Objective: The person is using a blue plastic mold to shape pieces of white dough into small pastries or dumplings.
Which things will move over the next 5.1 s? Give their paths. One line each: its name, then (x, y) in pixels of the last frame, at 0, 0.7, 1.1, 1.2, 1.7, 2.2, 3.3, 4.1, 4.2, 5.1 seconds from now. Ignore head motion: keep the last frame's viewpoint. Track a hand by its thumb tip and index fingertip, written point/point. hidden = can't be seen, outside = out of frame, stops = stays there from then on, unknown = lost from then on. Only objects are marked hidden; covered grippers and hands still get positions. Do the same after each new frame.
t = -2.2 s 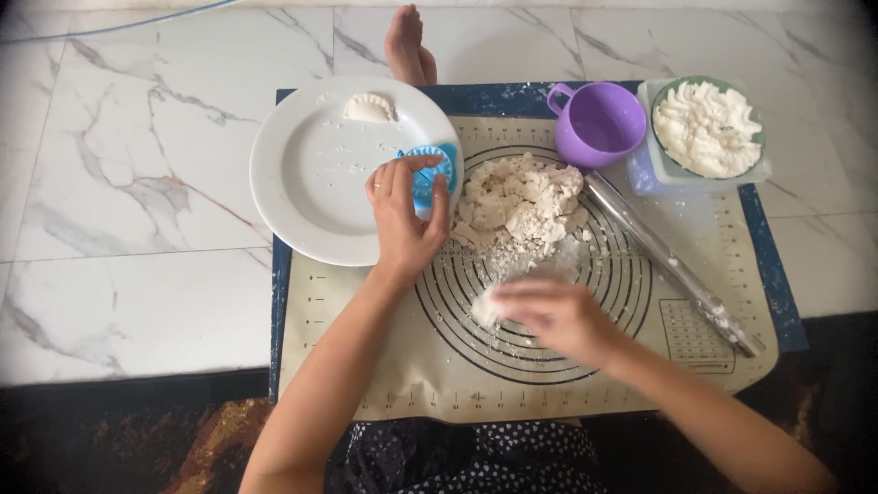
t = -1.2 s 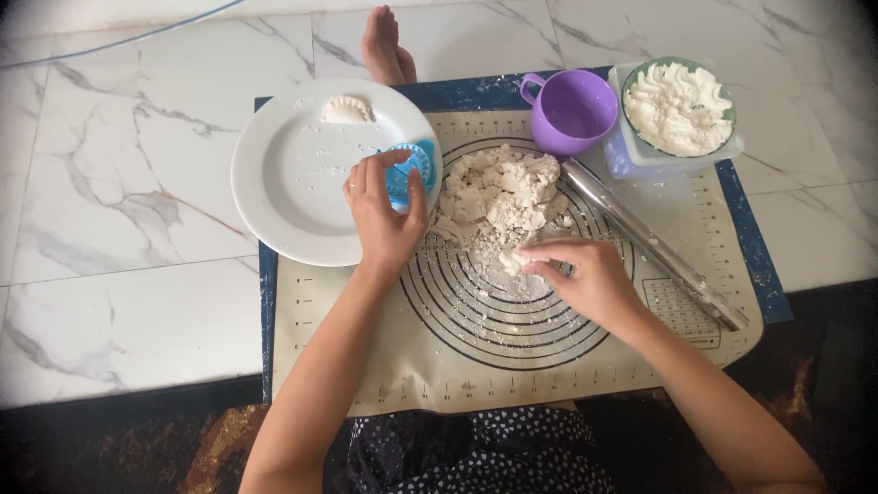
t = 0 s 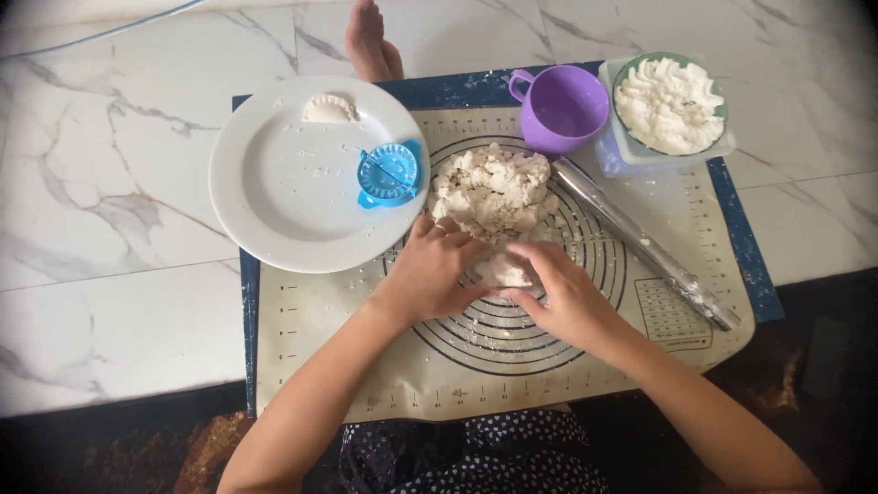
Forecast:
small piece of white dough: (509, 274) (517, 254) (501, 275) (500, 275) (497, 277) (500, 278) (489, 270) (491, 276) (496, 278) (489, 271)
left hand: (489, 293)/(485, 249) (483, 256)/(484, 228) (477, 249)/(483, 216) (474, 245)/(477, 232) (486, 259)/(472, 239) (478, 208)/(470, 181) (492, 282)/(481, 266) (501, 300)/(485, 261) (496, 300)/(488, 261) (495, 278)/(479, 264)
right hand: (511, 290)/(506, 245) (521, 267)/(509, 237) (505, 287)/(491, 255) (503, 291)/(490, 255) (500, 295)/(492, 260) (503, 293)/(492, 266) (507, 267)/(485, 266) (518, 293)/(494, 273) (516, 295)/(497, 258) (505, 275)/(494, 264)

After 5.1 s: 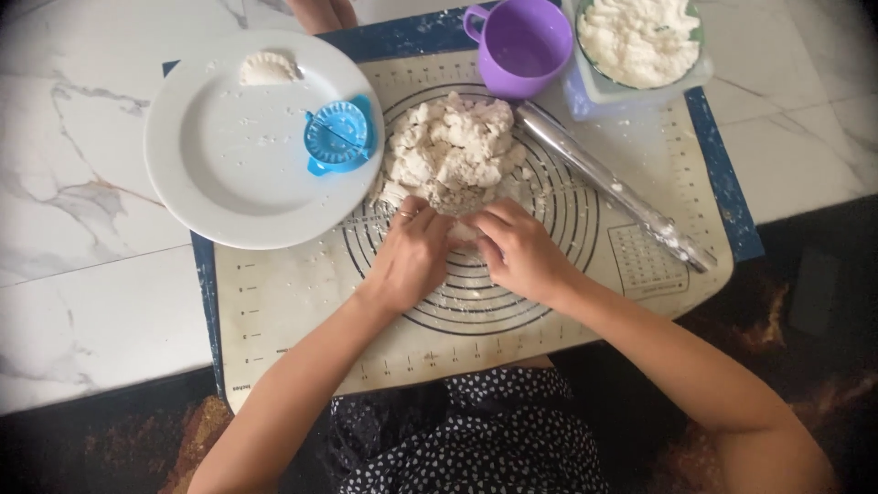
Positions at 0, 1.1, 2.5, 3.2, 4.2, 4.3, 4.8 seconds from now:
small piece of white dough: (462, 233) (477, 242) (461, 224) (483, 248) (469, 247) (468, 246) (462, 235)
left hand: (468, 240)/(452, 226) (462, 236)/(458, 223) (453, 236)/(455, 188) (464, 268)/(468, 219) (462, 257)/(456, 235) (461, 255)/(455, 237) (459, 238)/(454, 234)
right hand: (481, 236)/(468, 226) (504, 258)/(470, 225) (476, 226)/(461, 219) (504, 254)/(482, 232) (478, 258)/(472, 236) (476, 256)/(469, 236) (489, 234)/(469, 226)

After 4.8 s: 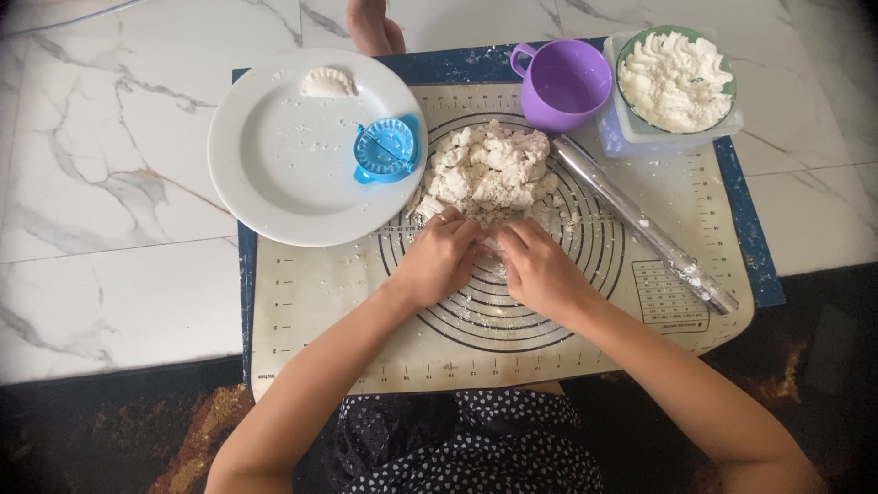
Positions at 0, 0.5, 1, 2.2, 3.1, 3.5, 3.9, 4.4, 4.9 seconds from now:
small piece of white dough: (487, 244) (488, 242) (500, 260) (495, 245) (503, 255) (506, 259) (504, 252) (504, 253) (505, 244)
left hand: (484, 247)/(479, 243) (487, 240)/(481, 239) (487, 269)/(485, 241) (497, 253)/(484, 235) (491, 256)/(489, 239) (494, 255)/(490, 235) (514, 280)/(498, 242) (503, 274)/(496, 245) (496, 255)/(492, 244)
right hand: (512, 245)/(494, 237) (515, 239)/(495, 232) (523, 271)/(499, 248) (508, 251)/(494, 233) (532, 272)/(507, 241) (535, 281)/(517, 250) (524, 274)/(513, 247) (516, 267)/(509, 238) (518, 250)/(504, 230)

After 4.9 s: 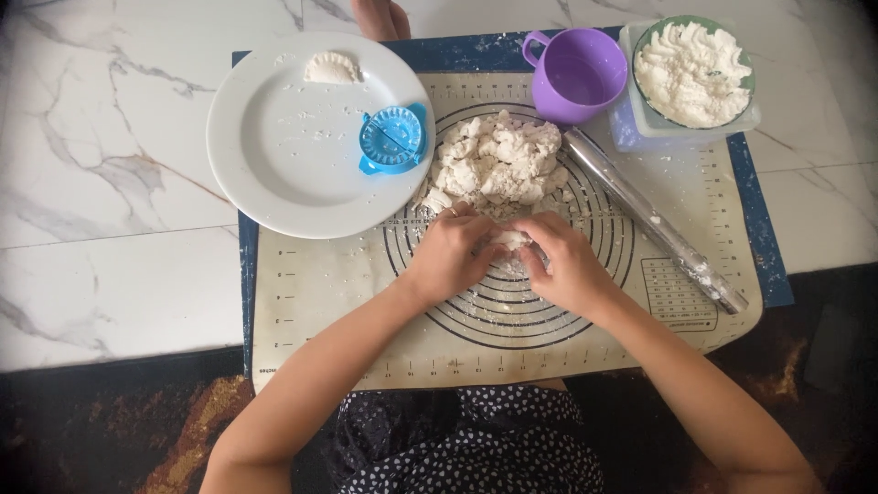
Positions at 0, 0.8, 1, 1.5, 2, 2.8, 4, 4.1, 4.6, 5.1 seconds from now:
left hand: (501, 251)/(497, 239) (500, 243)/(492, 238) (494, 240)/(490, 238) (497, 243)/(490, 238) (498, 256)/(499, 226) (502, 252)/(500, 234) (494, 246)/(498, 235) (493, 246)/(501, 234) (497, 261)/(507, 206) (502, 265)/(510, 212)
right hand: (524, 247)/(510, 226) (524, 238)/(504, 221) (523, 239)/(501, 220) (530, 237)/(508, 221) (528, 261)/(514, 237) (524, 254)/(516, 235) (540, 272)/(524, 218) (537, 272)/(522, 212) (523, 268)/(508, 232) (526, 246)/(504, 233)

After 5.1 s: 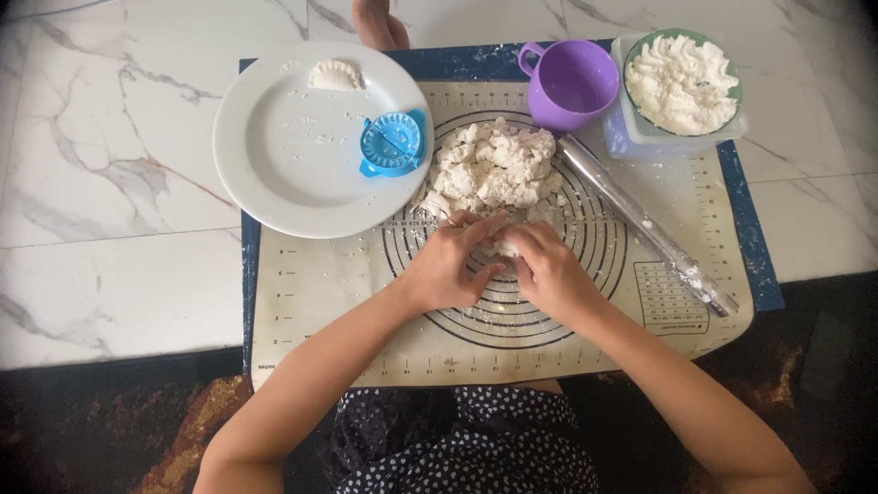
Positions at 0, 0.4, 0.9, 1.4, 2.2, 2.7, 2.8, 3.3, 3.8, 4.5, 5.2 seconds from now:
left hand: (497, 268)/(505, 216) (501, 267)/(501, 216) (508, 266)/(502, 212) (504, 267)/(498, 246) (496, 248)/(496, 248) (503, 263)/(497, 247) (510, 268)/(498, 243) (502, 271)/(502, 240) (498, 249)/(494, 239) (497, 252)/(493, 240) (492, 250)/(497, 223)
right hand: (521, 249)/(499, 237) (524, 244)/(496, 231) (528, 272)/(504, 247) (515, 265)/(511, 236) (526, 248)/(511, 236) (523, 268)/(511, 245) (527, 266)/(513, 248) (516, 265)/(510, 247) (521, 251)/(512, 245) (539, 268)/(515, 231) (522, 267)/(505, 229)

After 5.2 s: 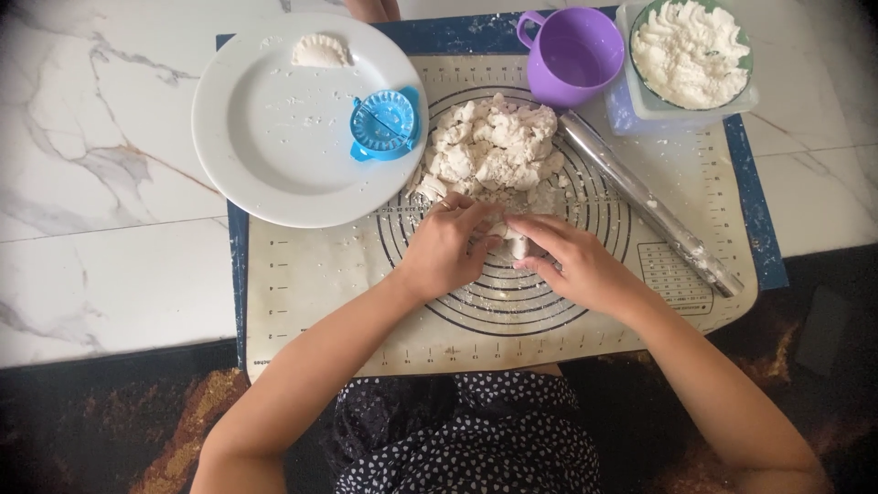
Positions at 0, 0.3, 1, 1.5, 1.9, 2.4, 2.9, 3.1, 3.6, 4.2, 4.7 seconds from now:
small piece of white dough: (517, 244) (507, 236) (499, 232) (515, 245) (514, 239) (512, 234) (515, 235) (514, 234) (516, 241) (506, 238) (506, 231)
left hand: (494, 242)/(499, 213) (494, 244)/(497, 213) (497, 244)/(495, 210) (501, 258)/(502, 231) (502, 239)/(502, 227) (495, 233)/(494, 236) (498, 239)/(498, 228) (499, 238)/(497, 228) (496, 243)/(497, 229) (494, 263)/(503, 189) (491, 250)/(501, 187)
right hand: (525, 259)/(507, 219) (517, 247)/(503, 214) (519, 230)/(500, 220) (523, 257)/(511, 216) (524, 246)/(514, 225) (529, 236)/(510, 224) (525, 247)/(510, 224) (527, 241)/(511, 220) (541, 264)/(517, 231) (525, 253)/(509, 222) (524, 232)/(500, 223)

